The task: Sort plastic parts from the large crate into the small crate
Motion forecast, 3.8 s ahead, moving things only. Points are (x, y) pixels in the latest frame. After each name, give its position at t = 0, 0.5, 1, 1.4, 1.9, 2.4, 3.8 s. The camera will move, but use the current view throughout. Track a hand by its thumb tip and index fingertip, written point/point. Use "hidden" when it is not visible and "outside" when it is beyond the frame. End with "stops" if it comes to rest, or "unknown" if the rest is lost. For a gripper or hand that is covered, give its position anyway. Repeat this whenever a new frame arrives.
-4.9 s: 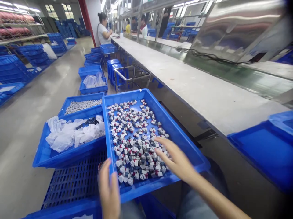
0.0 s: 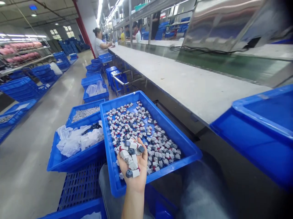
handful of white, grey and red plastic parts: (131, 158) (148, 188) (135, 177) (114, 172) (121, 171) (123, 171) (123, 174)
left hand: (124, 148)/(129, 142) (138, 169)/(145, 160) (127, 162)/(133, 155) (107, 161)/(112, 158) (111, 159)/(119, 159) (112, 162)/(117, 159) (102, 168)/(106, 162)

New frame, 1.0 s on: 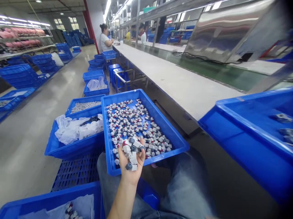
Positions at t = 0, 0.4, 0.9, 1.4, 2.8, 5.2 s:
handful of white, grey and red plastic parts: (132, 153) (114, 149) (119, 150) (121, 150) (121, 149) (146, 161)
left hand: (126, 141)/(131, 136) (108, 141)/(112, 138) (111, 140)/(118, 141) (112, 143)/(116, 141) (104, 144)/(108, 140) (148, 160)/(153, 154)
right hand: (173, 173)/(176, 160) (106, 138)/(105, 140) (113, 143)/(112, 138) (124, 136)/(124, 134) (133, 144)/(132, 154) unknown

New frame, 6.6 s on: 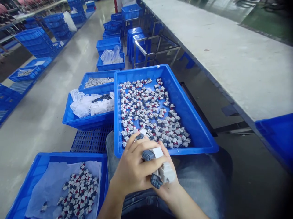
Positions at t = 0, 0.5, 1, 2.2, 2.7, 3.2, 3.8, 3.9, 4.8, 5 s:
handful of white, grey and red plastic parts: (156, 162) (153, 139) (96, 164) (200, 217) hidden hidden hidden hidden hidden hidden
handful of white, grey and red plastic parts: hidden hidden hidden hidden hidden hidden (147, 100) (146, 102) (144, 124) (142, 128)
left hand: (161, 166)/(169, 159) (162, 150)/(167, 135) (104, 166)/(102, 156) (134, 158)/(140, 153) unknown
right hand: (158, 141)/(148, 141) (157, 123)/(151, 123) (95, 144)/(92, 148) outside/(194, 206) unknown

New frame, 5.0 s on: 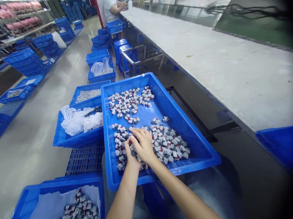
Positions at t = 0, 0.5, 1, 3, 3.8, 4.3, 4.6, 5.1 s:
handful of white, grey and red plastic parts: (134, 148) (131, 145) (130, 148) (95, 176) (96, 183) (93, 181) (91, 179) (84, 181)
left hand: (130, 138)/(137, 136) (120, 139)/(128, 129) (119, 142)/(129, 130) (78, 175)/(85, 161) (77, 177)/(82, 165) unknown
right hand: (132, 136)/(129, 130) (154, 140)/(150, 129) (133, 155)/(136, 139) (92, 182)/(96, 166) (108, 184)/(99, 182) (83, 215)/(70, 201) (102, 193)/(96, 188) (96, 189)/(99, 181)

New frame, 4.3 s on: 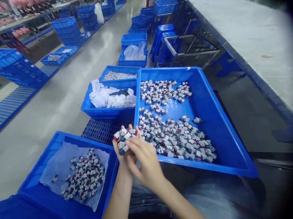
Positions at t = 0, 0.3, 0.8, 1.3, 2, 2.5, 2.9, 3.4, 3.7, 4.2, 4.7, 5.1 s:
handful of white, grey and red plastic parts: (130, 142) (127, 141) (123, 139) (121, 140) (119, 142) (112, 139) (66, 170) (72, 172) (75, 174) (79, 164) (69, 175) (77, 170)
small bunch of white and grey plastic parts: hidden hidden hidden hidden hidden hidden hidden hidden hidden (93, 184) (91, 193) (90, 194)
right hand: (127, 159)/(122, 145) (140, 153)/(136, 147) (143, 145)/(142, 142) (98, 204)/(97, 164) (121, 158)/(121, 151) (118, 158)/(117, 155) (96, 163)/(99, 169) (80, 181)/(77, 173) (90, 183)/(80, 182) (95, 183)/(94, 175) (94, 188)/(92, 182) (92, 192)/(91, 184)

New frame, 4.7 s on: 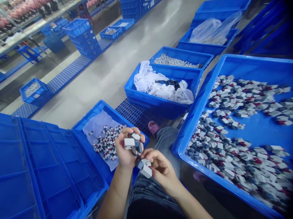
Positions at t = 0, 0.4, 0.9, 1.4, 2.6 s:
handful of white, grey and red plastic parts: (133, 143) (129, 140) (140, 141) (154, 146) (139, 133)
small bunch of white and grey plastic parts: (145, 168) (142, 168) (157, 166) (173, 158) (222, 191)
left hand: (122, 131)/(131, 132) (120, 131)/(125, 127) (131, 131)/(135, 128) (148, 130)/(150, 132) (135, 125)/(140, 126)
right hand: (147, 166)/(147, 160) (144, 168)/(143, 160) (154, 150)/(151, 156) (164, 152)/(167, 158) (220, 173)/(210, 172)

